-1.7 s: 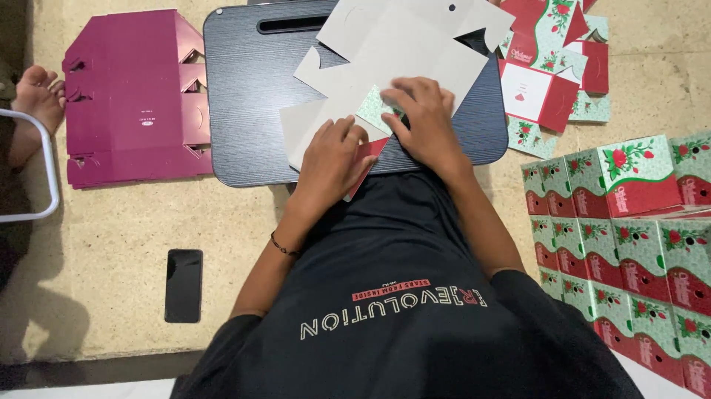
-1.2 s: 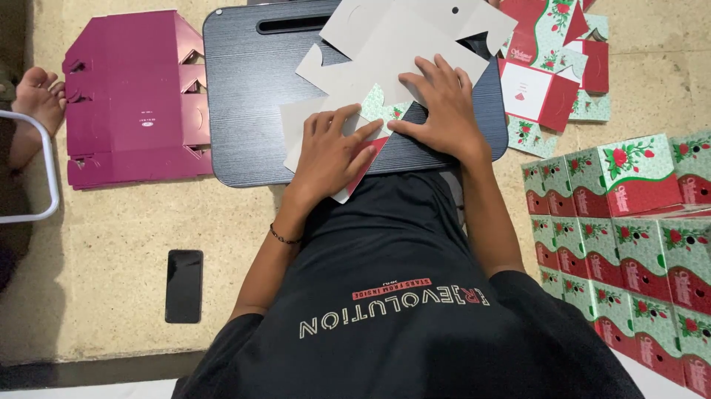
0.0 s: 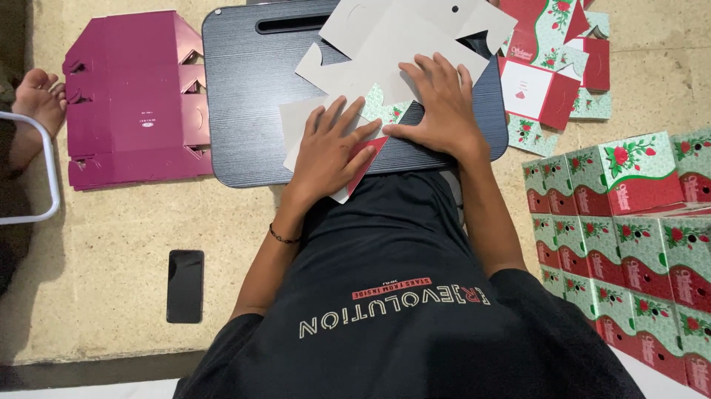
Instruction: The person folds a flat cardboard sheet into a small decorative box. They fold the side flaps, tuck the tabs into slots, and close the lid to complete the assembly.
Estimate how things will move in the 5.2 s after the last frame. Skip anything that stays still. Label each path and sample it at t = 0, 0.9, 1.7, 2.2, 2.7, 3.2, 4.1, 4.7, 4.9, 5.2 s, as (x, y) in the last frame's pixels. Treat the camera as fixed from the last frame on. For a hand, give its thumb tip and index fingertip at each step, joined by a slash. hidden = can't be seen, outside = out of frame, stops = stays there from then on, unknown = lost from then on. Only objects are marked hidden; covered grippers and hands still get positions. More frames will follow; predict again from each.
red and green floral cardboard box blank: (387, 73) (385, 74) (386, 74) (385, 75) (376, 86) stops
left hand: (373, 148)/(380, 122) (374, 148)/(380, 122) (374, 148)/(381, 122) (369, 155)/(374, 127) (337, 150)/(336, 124) (308, 190)/(301, 125) (300, 186)/(305, 143) (296, 200)/(296, 145) (300, 185)/(296, 144) (312, 181)/(300, 133)
right hand: (386, 124)/(402, 66) (407, 95)/(413, 52) (390, 114)/(406, 58) (451, 81)/(487, 56) (413, 98)/(417, 67) (401, 110)/(415, 67) (400, 107)/(415, 69) (396, 124)/(415, 66) (412, 95)/(414, 69) (399, 111)/(417, 66)

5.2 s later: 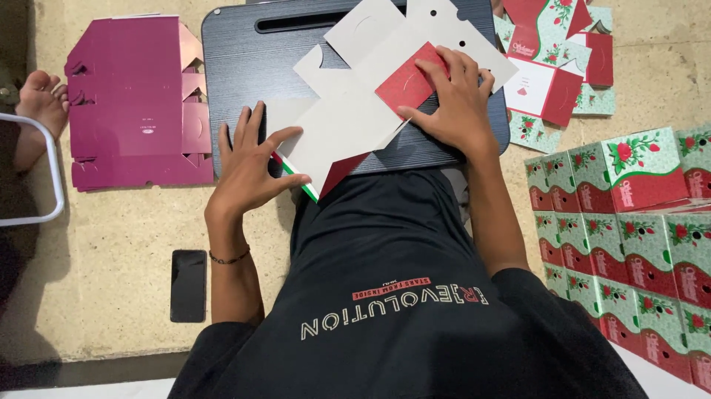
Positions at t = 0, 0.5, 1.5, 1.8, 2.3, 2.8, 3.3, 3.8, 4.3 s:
red and green floral cardboard box blank: (374, 84) (375, 83) (373, 79) (374, 77) (334, 77) (306, 76) (304, 72) (296, 80) (296, 80)
left hand: (313, 180)/(301, 133) (309, 174)/(301, 176) (302, 166)/(285, 133) (313, 171)/(282, 120) (214, 105)/(205, 80) (396, 147)/(394, 108) (358, 133)/(367, 97) (381, 145)/(380, 100) (381, 145)/(382, 112)
right hand: (400, 110)/(418, 64) (403, 102)/(420, 60) (418, 85)/(423, 59) (404, 101)/(423, 58) (445, 143)/(451, 87) (421, 178)/(412, 124) (405, 118)/(421, 120) (401, 101)/(420, 105) (403, 105)/(416, 82)

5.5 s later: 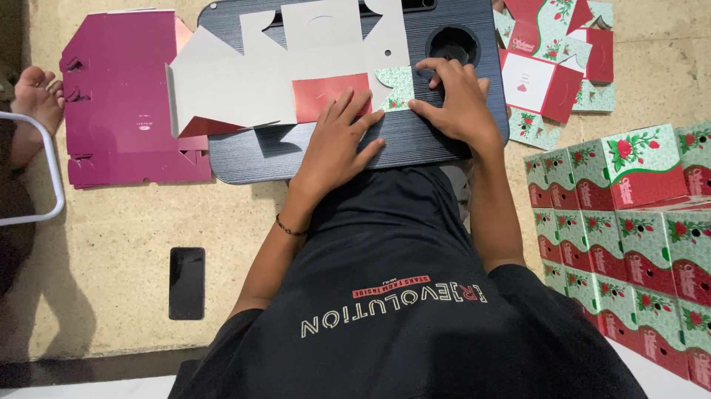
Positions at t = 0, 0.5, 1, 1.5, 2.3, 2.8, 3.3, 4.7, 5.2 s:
red and green floral cardboard box blank: (293, 75) (293, 75) (292, 75) (309, 58) (346, 42) stops
left hand: (383, 141)/(382, 113) (381, 140)/(378, 113) (382, 139)/(378, 110) (384, 137)/(379, 121) (375, 129)/(365, 99) (352, 121)/(362, 101) (372, 129)/(368, 104) stops
right hand: (410, 102)/(415, 72) (411, 105)/(414, 67) (411, 104)/(412, 66) (409, 93)/(420, 98) (428, 114)/(442, 87) (389, 134)/(381, 137) (385, 120)/(398, 107) (387, 136)/(401, 117) (390, 144)/(404, 121)

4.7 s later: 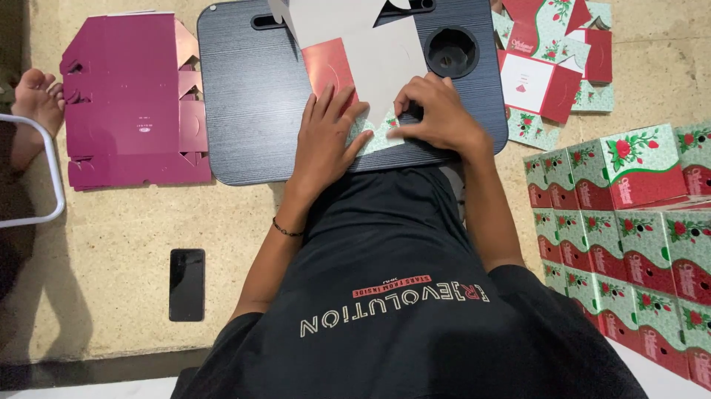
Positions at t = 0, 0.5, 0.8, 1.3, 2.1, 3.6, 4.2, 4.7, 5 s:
red and green floral cardboard box blank: (347, 42) (347, 43) (346, 42) (347, 42) (372, 57) (374, 64) stops
right hand: (386, 138)/(400, 118) (390, 145)/(403, 123) (386, 113)/(406, 111) (395, 95)/(417, 84) (404, 107)/(397, 113) (422, 111)/(402, 88) (412, 101)/(402, 95) (406, 118)/(395, 113) (405, 131)/(397, 104)

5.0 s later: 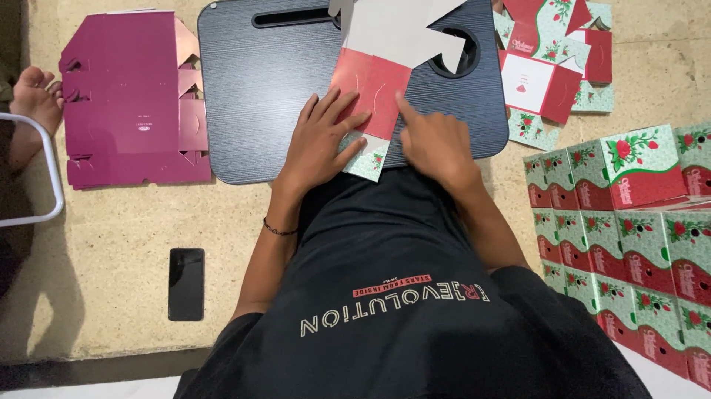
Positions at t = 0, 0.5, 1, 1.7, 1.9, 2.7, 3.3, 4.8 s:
red and green floral cardboard box blank: (375, 63) (376, 63) (375, 63) (372, 63) (366, 66) (372, 87) (377, 88) (372, 98)
left hand: (367, 140)/(368, 119) (367, 139)/(368, 118) (364, 138)/(369, 114) (355, 171)/(359, 118) (334, 174)/(347, 120) (328, 152)/(323, 137) (321, 121)/(307, 117) (388, 128)/(392, 100)
right hand: (407, 130)/(398, 103) (404, 138)/(390, 125) (396, 152)/(388, 125) (448, 58)/(472, 31) (435, 61)/(452, 31) (400, 128)/(394, 109) (406, 92)/(423, 57) (403, 106)/(403, 76)

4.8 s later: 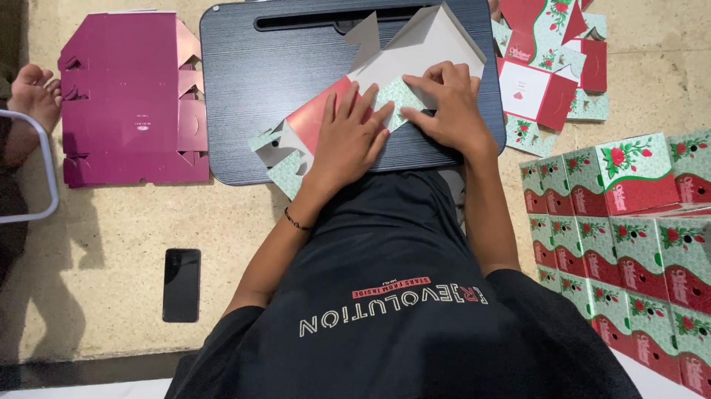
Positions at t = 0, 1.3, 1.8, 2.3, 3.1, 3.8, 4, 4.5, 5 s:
right hand: (403, 110)/(403, 80) (396, 114)/(411, 55) (399, 110)/(410, 58) (400, 108)/(409, 61) (440, 91)/(445, 51) (464, 66)/(497, 35) (429, 88)/(487, 32) (439, 81)/(498, 29) (461, 67)/(494, 31)

